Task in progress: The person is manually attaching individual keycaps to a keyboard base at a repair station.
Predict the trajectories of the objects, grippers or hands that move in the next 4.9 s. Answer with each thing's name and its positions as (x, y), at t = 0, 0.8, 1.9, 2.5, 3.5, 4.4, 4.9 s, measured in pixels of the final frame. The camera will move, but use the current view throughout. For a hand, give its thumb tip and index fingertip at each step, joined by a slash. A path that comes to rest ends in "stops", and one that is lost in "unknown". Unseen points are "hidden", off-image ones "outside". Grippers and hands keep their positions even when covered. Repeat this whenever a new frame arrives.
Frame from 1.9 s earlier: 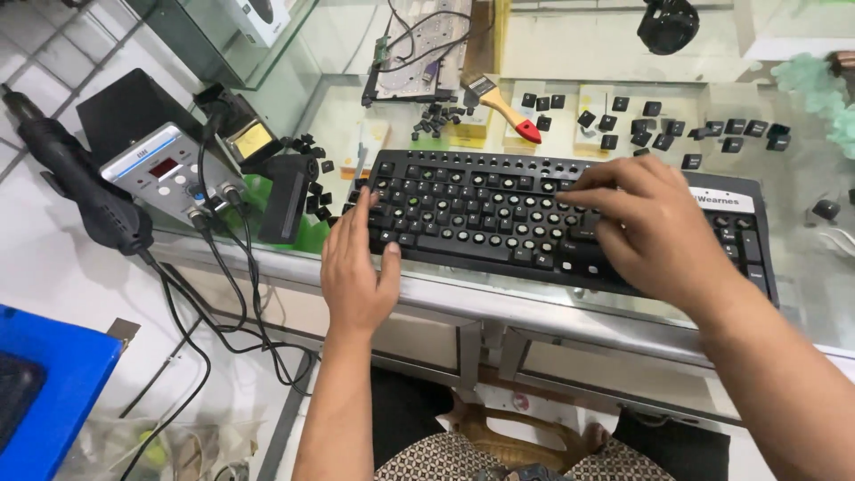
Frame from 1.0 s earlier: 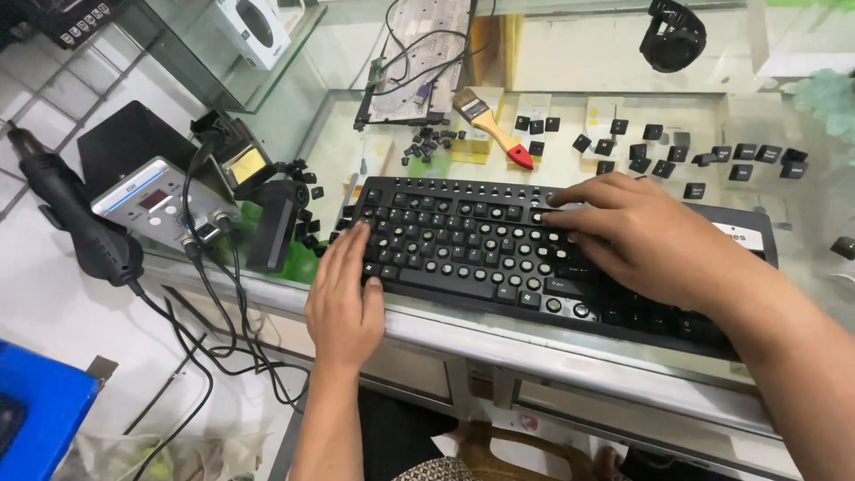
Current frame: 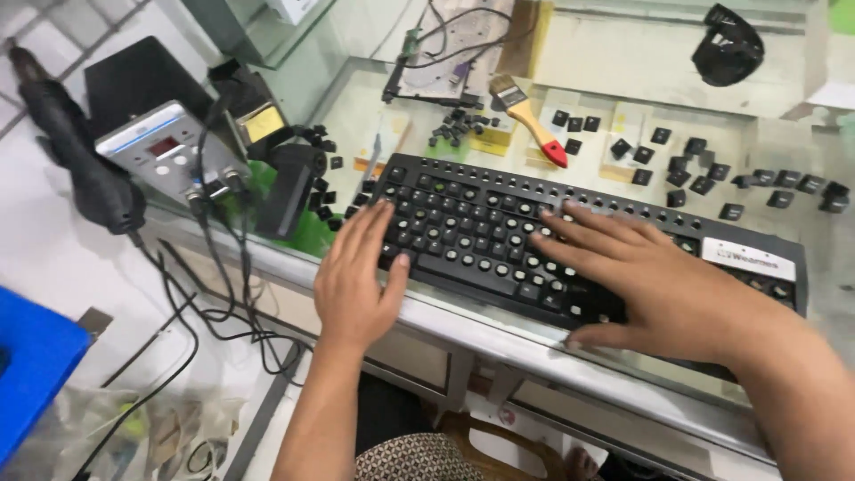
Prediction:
black keycap: hidden hidden hidden hidden hidden (563, 146) (661, 181)
left hand: (402, 255)/(388, 205) (404, 268)/(396, 223) (404, 269)/(404, 242) (409, 271)/(408, 239) (447, 129)/(456, 122) (555, 146)/(558, 144) (639, 200)/(674, 162)
right hand: (569, 347)/(532, 235) (533, 316)/(510, 279) (531, 308)/(512, 280) (534, 306)/(523, 288) (792, 216)/(776, 213) (675, 203)/(660, 184) (663, 195)/(669, 170)

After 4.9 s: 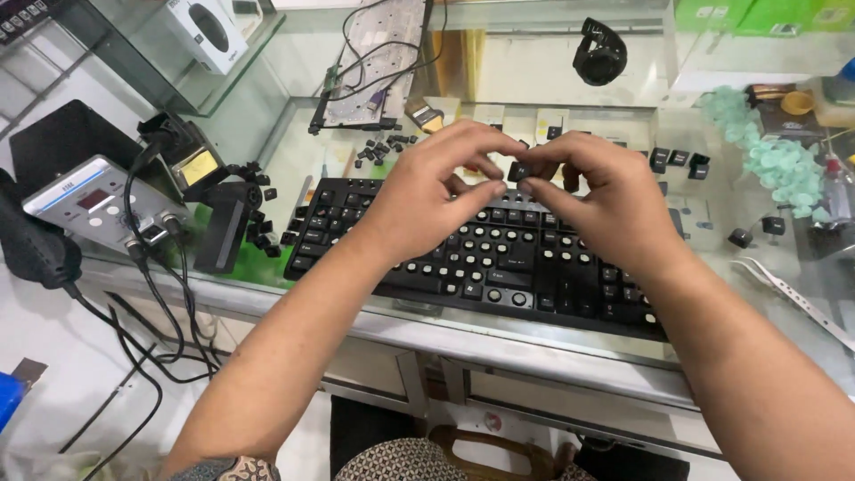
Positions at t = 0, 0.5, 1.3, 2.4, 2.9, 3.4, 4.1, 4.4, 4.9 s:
black keycap: (517, 171) (477, 182) (366, 199) hidden hidden hidden hidden hidden hidden
left hand: (503, 189)/(518, 153) (473, 201)/(476, 191) (365, 206)/(367, 198) (376, 210)/(394, 212) (390, 205)/(396, 200) (243, 175)/(274, 176) (402, 213)/(424, 199) (414, 219)/(429, 193) (411, 214)/(426, 209)
right hand: (525, 182)/(521, 161) (513, 204)/(507, 179) (508, 251)/(492, 207) stops

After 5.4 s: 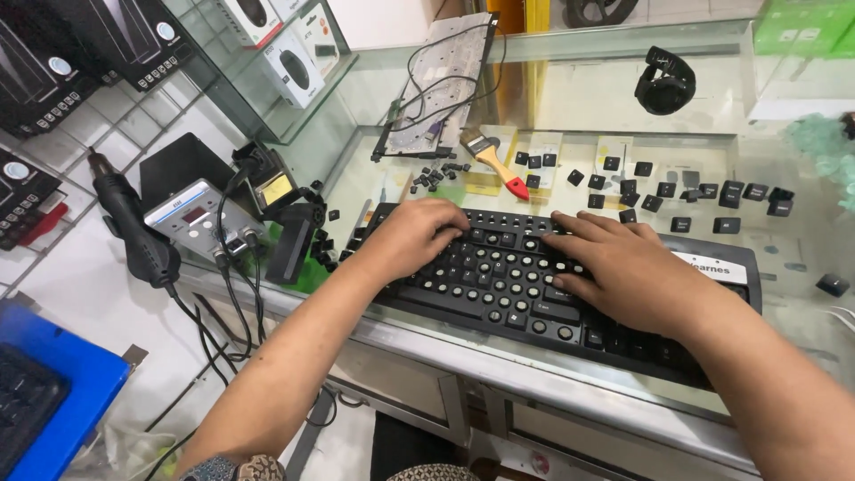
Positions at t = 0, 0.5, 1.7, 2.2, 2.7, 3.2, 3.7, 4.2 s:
black keycap: (464, 232) hidden hidden (531, 228) (483, 234) hidden hidden hidden
left hand: (459, 236)/(466, 230) (459, 234)/(468, 234) (531, 246)/(524, 258) (527, 254)/(531, 219) (476, 235)/(481, 228) (481, 238)/(489, 239) (469, 241)/(487, 231) (334, 275)/(325, 268)
right hand: (556, 280)/(540, 236) (556, 280)/(542, 234) (515, 275)/(516, 237) (546, 239)/(547, 229) (556, 274)/(543, 241) (553, 274)/(537, 245) (550, 279)/(536, 241) (548, 281)/(535, 241)

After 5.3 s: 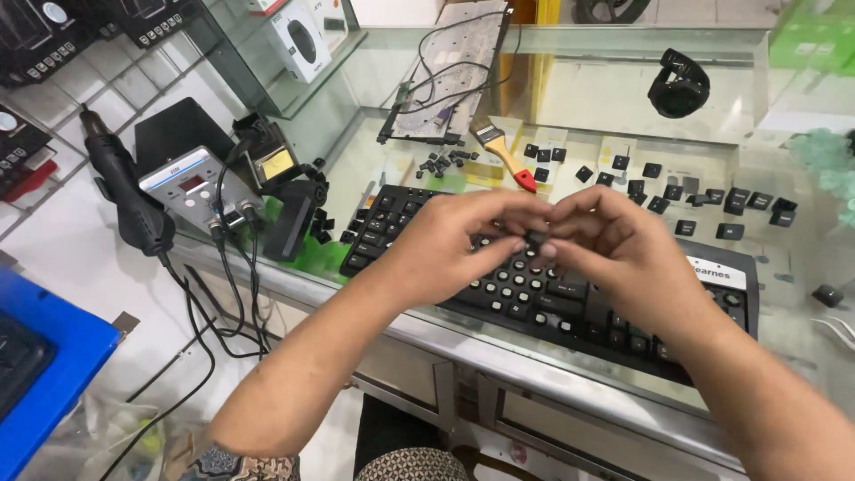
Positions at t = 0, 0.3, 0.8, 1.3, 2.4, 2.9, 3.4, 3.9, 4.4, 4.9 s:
black keycap: (536, 239) (557, 227) (419, 219) (394, 227) (431, 241) hidden hidden hidden hidden hidden
black keycap: hidden hidden hidden hidden hidden hidden hidden (398, 252) (496, 277) (623, 217)
left hand: (522, 247)/(551, 209) (557, 241)/(567, 210) (415, 225)/(420, 211) (393, 233)/(393, 227) (421, 251)/(434, 241) (357, 218)/(368, 201) (327, 245)/(331, 222) (397, 263)/(394, 244) (489, 283)/(498, 244) (488, 275)/(477, 215)
right hand: (549, 252)/(552, 223) (570, 228)/(562, 201) (545, 264)/(540, 231) (541, 275)/(535, 240) (543, 285)/(535, 240) (542, 285)/(537, 243) (543, 284)/(536, 241) (543, 286)/(533, 244) (513, 292)/(501, 257) (602, 226)/(592, 210)

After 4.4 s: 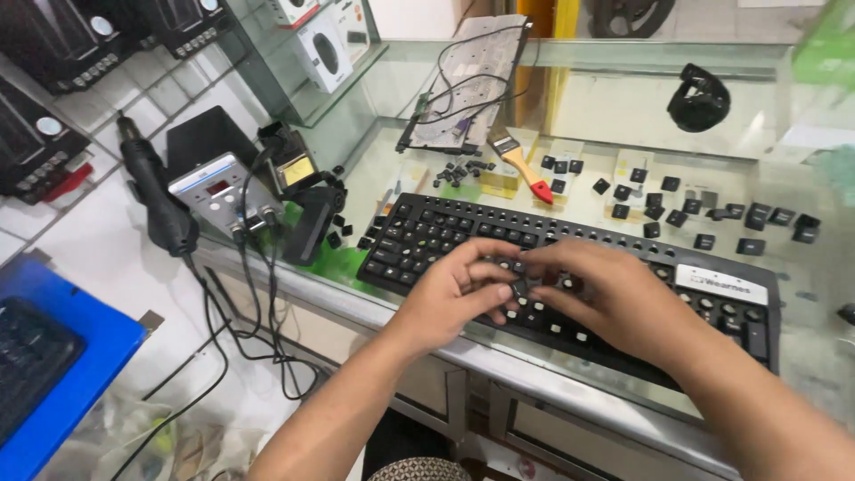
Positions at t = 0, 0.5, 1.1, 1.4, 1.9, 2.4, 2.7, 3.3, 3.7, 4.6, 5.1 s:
black keycap: (521, 283) (633, 228) (740, 189) stops
black keycap: hidden hidden hidden (350, 227) (470, 255) (538, 273) (548, 275) (412, 238) (421, 241) hidden hidden
left hand: (508, 292)/(518, 253) (507, 283)/(498, 223) (327, 201)/(342, 199) (357, 240)/(354, 225) (463, 269)/(472, 245) (537, 289)/(535, 249) (533, 291)/(545, 273) (410, 246)/(411, 238) (414, 247)/(422, 243) (406, 248)/(422, 247) (312, 182)/(324, 174)
right hand: (533, 300)/(521, 266) (623, 237)/(613, 221) (749, 180)/(749, 175) unknown

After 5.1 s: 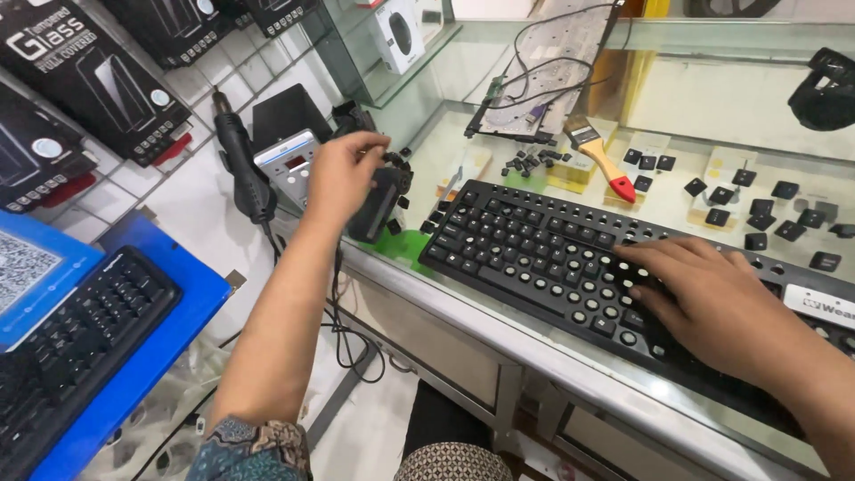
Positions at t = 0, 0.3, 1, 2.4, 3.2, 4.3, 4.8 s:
black keycap: hidden hidden (508, 229) (659, 226) (614, 235) (609, 237) (610, 241)
left hand: (384, 157)/(396, 149) (382, 186)/(404, 185) (497, 237)/(515, 228) (477, 242)/(485, 240) (479, 249)/(485, 243) stops
right hand: (635, 292)/(615, 249) (631, 296)/(614, 248) (614, 292)/(596, 254) (671, 232)/(666, 213) (627, 240)/(623, 229) (616, 243)/(623, 241) (619, 248)/(621, 245)

